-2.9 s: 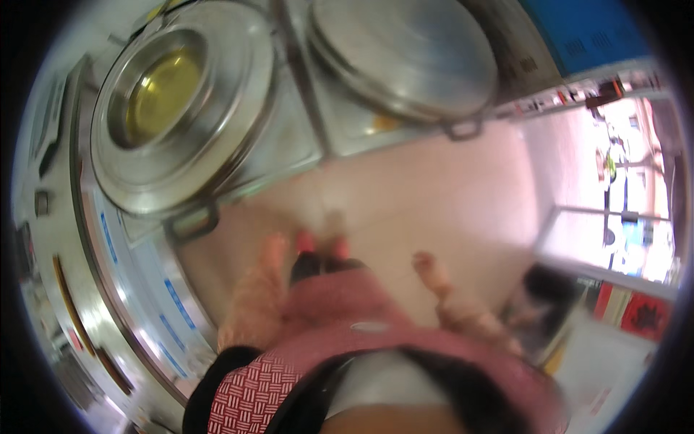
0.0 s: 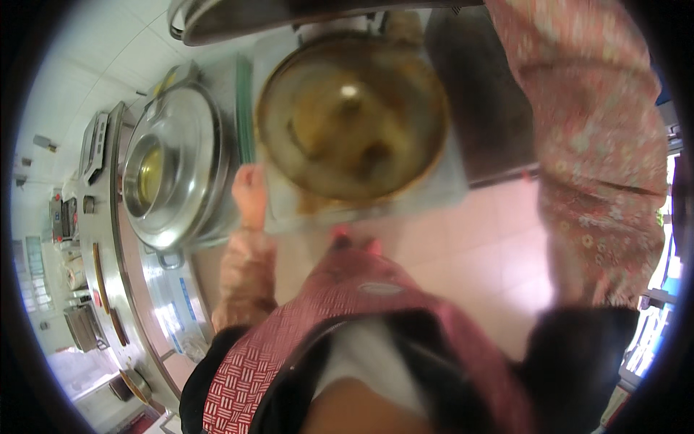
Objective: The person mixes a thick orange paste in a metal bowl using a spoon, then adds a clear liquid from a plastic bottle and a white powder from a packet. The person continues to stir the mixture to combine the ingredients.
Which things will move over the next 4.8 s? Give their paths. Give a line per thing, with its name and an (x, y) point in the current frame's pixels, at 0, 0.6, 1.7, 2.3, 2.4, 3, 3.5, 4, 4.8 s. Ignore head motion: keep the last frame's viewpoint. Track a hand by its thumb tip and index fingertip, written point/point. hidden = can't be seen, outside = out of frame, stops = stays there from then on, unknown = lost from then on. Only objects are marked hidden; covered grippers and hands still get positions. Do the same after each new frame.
round steel griddle lid with black handle: (314, 13) (348, 147) (356, 183) stops
left hand: (258, 166)/(259, 172) (275, 306)/(276, 307) (319, 379)/(318, 378) (330, 374)/(330, 373) (332, 370)/(331, 368) (340, 380)/(340, 379) (336, 372)/(335, 371) (336, 367)/(335, 365) (339, 367)/(338, 365)
right hand: outside (368, 240)/(369, 234) (342, 220)/(340, 218) (416, 221)/(410, 221) (384, 227)/(380, 229) (339, 226)/(337, 226) (381, 232)/(378, 229) (418, 211)/(417, 210) (438, 240)/(440, 243)

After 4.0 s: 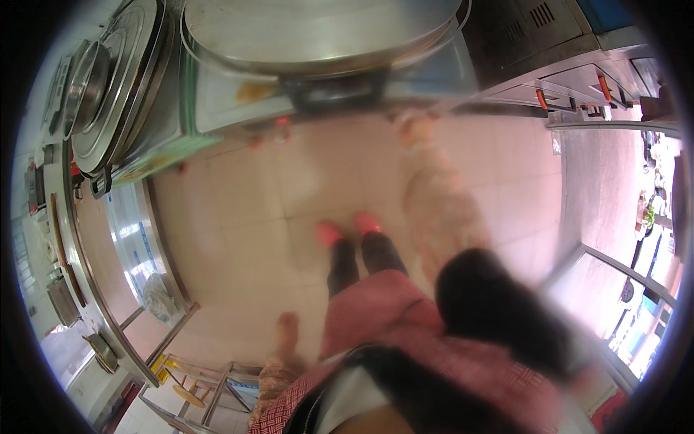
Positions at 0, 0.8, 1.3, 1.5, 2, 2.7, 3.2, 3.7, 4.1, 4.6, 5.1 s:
left hand: (295, 318)/(294, 315) (297, 319)/(296, 315) (304, 374)/(304, 374) (311, 386)/(311, 387) (307, 367)/(307, 369) (293, 369)/(294, 371) (311, 373)/(310, 373) (310, 366)/(308, 364) (301, 379)/(302, 378) (268, 403)/(268, 400) (204, 410)/(202, 407)
right hand: (410, 111)/(408, 108) (434, 154)/(436, 158) (423, 199)/(427, 201) (414, 157)/(418, 161) (410, 107)/(415, 110) (408, 105)/(413, 110) (408, 107)/(414, 111) (407, 145)/(412, 144) (397, 232)/(399, 231) (291, 296)/(293, 289) (188, 377)/(186, 377)

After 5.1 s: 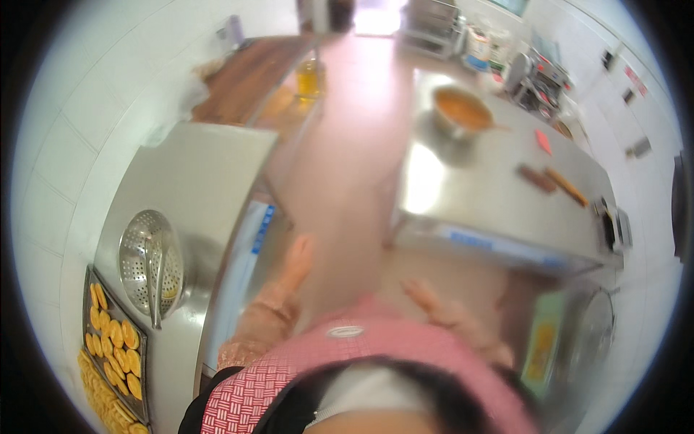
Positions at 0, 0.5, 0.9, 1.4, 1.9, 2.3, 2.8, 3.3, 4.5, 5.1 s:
metal bowl of orange sauce with wooden spoon: (461, 111) (461, 111) (461, 111) (482, 118) (460, 41) (408, 2) outside outside outside outside
left hand: (320, 242)/(322, 237) (302, 111)/(305, 110) (333, 95)/(335, 98) (383, 72)/(383, 76) (379, 48)/(380, 50) (345, 20)/(344, 21) (323, 11)/(323, 14) (306, 1)/(304, 3) outside outside
right hand: (410, 298)/(406, 290) (356, 111)/(356, 114) (443, 127)/(439, 130) (462, 141)/(461, 143) (454, 59)/(451, 60) (412, 12)/(413, 12) outside outside outside outside

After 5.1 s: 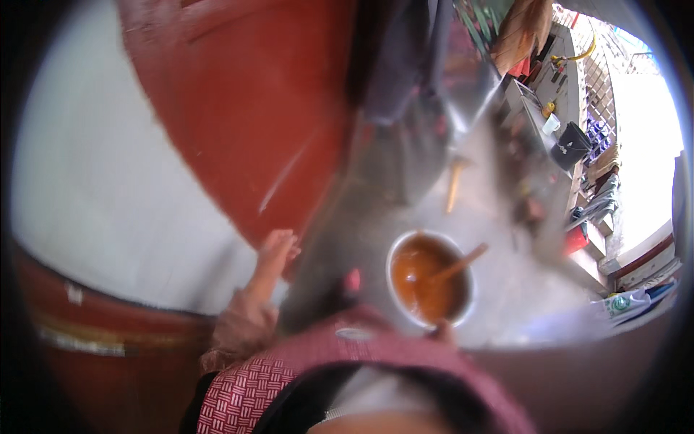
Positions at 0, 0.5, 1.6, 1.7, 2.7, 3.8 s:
metal bowl of orange sauce with wooden spoon: (429, 279) (421, 202) hidden hidden (342, 35) (416, 53)
red wooden door with white lettering: (260, 103) (245, 93) (336, 33) stops
left hand: (290, 236)/(291, 233) (308, 209)/(307, 207) (357, 12)/(358, 10) outside unknown
right hand: (433, 321)/(431, 316) (423, 235)/(420, 232) (313, 117)/(311, 116) (319, 105)/(318, 101) (341, 53)/(342, 54) (411, 65)/(413, 67)

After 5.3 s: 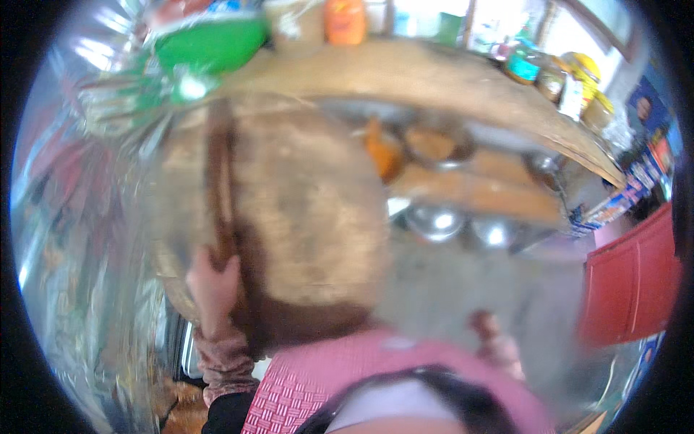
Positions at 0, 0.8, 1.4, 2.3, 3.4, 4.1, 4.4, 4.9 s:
round wooden lid: (271, 217) outside (412, 3) stops
long-handled metal spatula: hidden (282, 101) (282, 101) (216, 158) (204, 139) (182, 142) (205, 145) (236, 149)
left hand: (234, 254)/(216, 250) outside (457, 22)/(448, 5) (185, 170)/(185, 169) (265, 176)/(261, 167) (261, 174)/(262, 175) (260, 174)/(259, 175) (257, 178)/(258, 177)
right hand: (473, 308)/(471, 308) (517, 292)/(514, 291) (505, 256)/(502, 255) (306, 175)/(304, 181) (257, 118)/(260, 120) (236, 133)/(237, 132) (265, 161)/(270, 163) (273, 186)/(277, 187)

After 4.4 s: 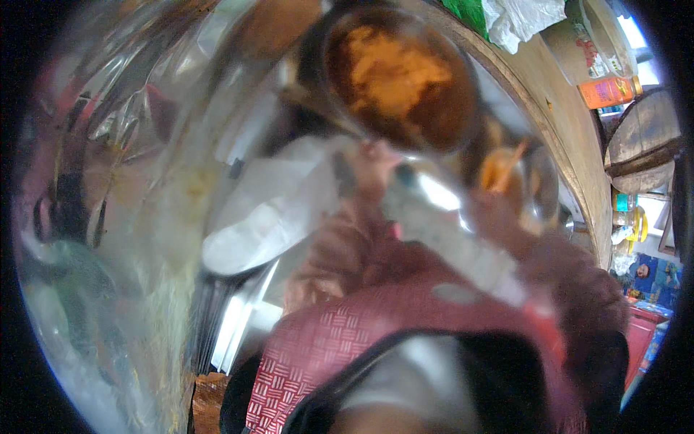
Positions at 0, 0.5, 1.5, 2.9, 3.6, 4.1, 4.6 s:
long-handled metal spatula: (429, 145) (408, 124) (410, 137) (406, 134) (407, 139) (443, 204) (505, 268)
left hand: (390, 149)/(383, 146) (382, 152)/(379, 147) (373, 150)/(372, 145) (416, 178)/(413, 181) (414, 184)/(414, 192) (430, 233)/(428, 238) (466, 284)/(462, 285)
right hand: (464, 190)/(463, 190) (411, 184)/(416, 187) (410, 186)/(415, 190) (399, 195)/(401, 191) (393, 202)/(396, 188) (416, 253)/(417, 241) (453, 301)/(456, 292)

